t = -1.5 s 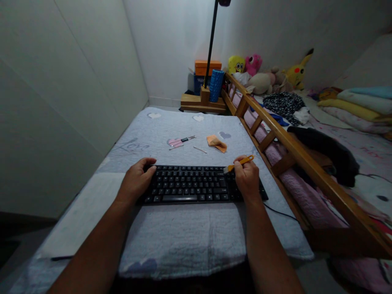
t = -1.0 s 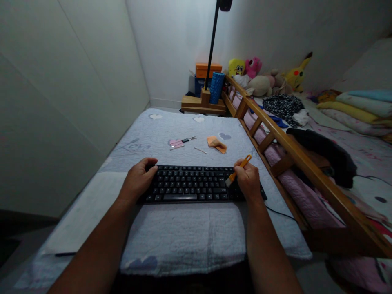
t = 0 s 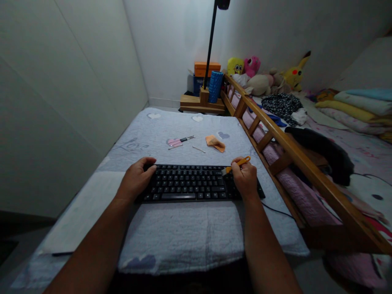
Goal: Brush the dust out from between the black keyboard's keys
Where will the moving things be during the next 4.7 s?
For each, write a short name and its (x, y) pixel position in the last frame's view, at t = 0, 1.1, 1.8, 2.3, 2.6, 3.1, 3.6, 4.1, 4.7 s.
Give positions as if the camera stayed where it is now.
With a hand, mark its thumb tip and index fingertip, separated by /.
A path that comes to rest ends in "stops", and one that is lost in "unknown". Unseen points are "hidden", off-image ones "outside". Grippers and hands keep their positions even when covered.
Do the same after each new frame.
small orange-handled brush: (236, 165) (233, 169) (223, 167) (227, 166) (243, 161) (261, 163) (260, 162) (254, 154) (253, 154)
left hand: (157, 166)/(157, 163) (133, 156)/(142, 158) (139, 158)/(142, 158) (137, 160)/(139, 158) (137, 159)/(140, 158) (138, 160)/(140, 157) (133, 155)/(138, 155) (129, 146)/(136, 148) (143, 144)/(145, 145)
right hand: (235, 163)/(231, 167) (232, 167)/(229, 172) (220, 167)/(218, 169) (226, 164)/(223, 167) (241, 157)/(240, 160) (258, 160)/(258, 162) (258, 160)/(261, 161) (252, 152)/(255, 152) (252, 151)/(254, 152)

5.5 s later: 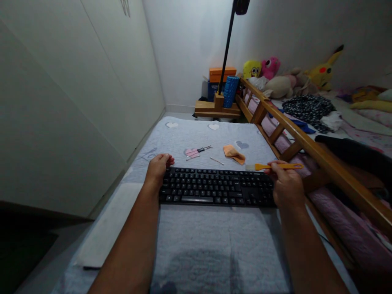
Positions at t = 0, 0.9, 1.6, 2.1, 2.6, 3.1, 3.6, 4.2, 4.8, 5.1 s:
small orange-handled brush: (273, 167) (215, 182) (226, 182) (230, 180) (217, 184) (226, 174) (209, 178) (218, 167) (217, 169) (214, 170)
right hand: (269, 163)/(269, 164) (212, 180)/(210, 183) (224, 178)/(221, 183) (229, 176)/(226, 181) (215, 179)/(213, 187) (223, 169)/(221, 175) (207, 171)/(206, 181) (216, 166)/(213, 168) (215, 168)/(212, 169) (212, 169)/(210, 172)

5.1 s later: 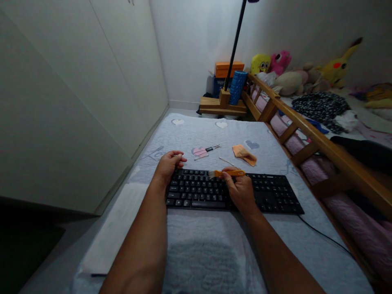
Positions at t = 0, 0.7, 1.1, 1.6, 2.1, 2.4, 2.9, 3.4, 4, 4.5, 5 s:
small orange-handled brush: (226, 173) (230, 172) (230, 173) (229, 173) (224, 166) (199, 166) (214, 165) (211, 166) (206, 168) (190, 172) (190, 172)
left hand: (183, 156)/(182, 155) (183, 158)/(182, 156) (181, 156)/(180, 155) (178, 156)/(177, 154) (180, 156)/(177, 155) (179, 155)/(178, 154) (178, 155)/(178, 155) (178, 155)/(176, 154) (171, 152)/(171, 152) stops
right hand: (225, 172)/(221, 175) (225, 171)/(224, 172) (226, 171)/(225, 172) (226, 171)/(224, 172) (220, 162)/(219, 165) (197, 164)/(196, 166) (211, 161)/(209, 166) (209, 163)/(207, 167) (203, 167)/(201, 169) (189, 173)/(187, 171) (190, 172)/(187, 170)

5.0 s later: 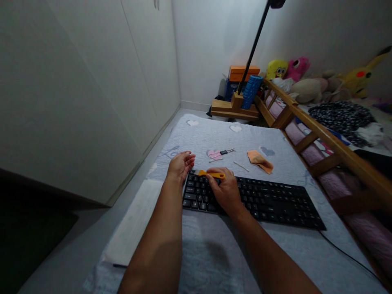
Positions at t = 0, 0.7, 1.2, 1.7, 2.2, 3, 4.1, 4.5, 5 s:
small orange-handled brush: (209, 174) (212, 171) (208, 166) (207, 167) (205, 168) (198, 177) (199, 176) (199, 176) (195, 184)
right hand: (209, 174)/(206, 172) (212, 171)/(209, 170) (208, 165)/(204, 167) (205, 167)/(203, 168) (205, 167)/(202, 168) (194, 178)/(192, 178) (196, 176)/(194, 177) (196, 177)/(194, 178) (192, 184)/(190, 188)

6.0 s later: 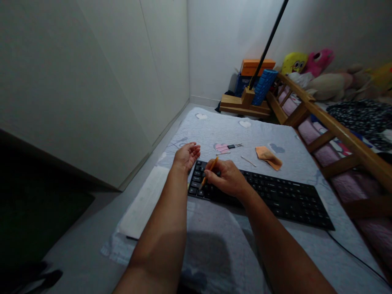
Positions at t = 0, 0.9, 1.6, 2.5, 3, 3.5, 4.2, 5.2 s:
small orange-handled brush: (208, 173) (209, 172) (219, 182) (225, 186) (216, 189) (206, 191) (212, 191) (242, 188)
left hand: (194, 146)/(194, 144) (195, 147)/(195, 145) (200, 148)/(200, 146) (204, 154)/(205, 152) (205, 153)/(204, 152) (203, 152)/(202, 150) (202, 150)/(200, 148) (210, 142)/(210, 139)
right hand: (206, 173)/(206, 176) (208, 172)/(207, 175) (217, 183)/(214, 182) (225, 185)/(221, 187) (214, 189)/(211, 189) (205, 192)/(203, 191) (211, 191)/(208, 192) (240, 185)/(238, 189)

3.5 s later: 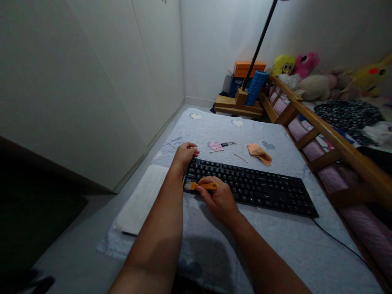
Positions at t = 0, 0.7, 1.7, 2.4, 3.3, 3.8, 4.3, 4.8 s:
small orange-handled brush: (201, 186) (206, 185) (234, 181) (229, 173) (204, 166) (194, 161) (208, 169) (198, 167)
left hand: (198, 149)/(197, 148) (196, 148)/(195, 146) (203, 138)/(203, 136) (232, 180)/(237, 174) (206, 165)/(206, 168) (199, 158)/(197, 161) (213, 167)/(210, 169) (201, 165)/(201, 165)
right hand: (200, 187)/(198, 186) (205, 186)/(203, 187) (233, 178)/(230, 183) (223, 178)/(219, 178) (277, 185)/(274, 181) (302, 185)/(301, 179) (334, 195)/(338, 194) (328, 194)/(329, 194)

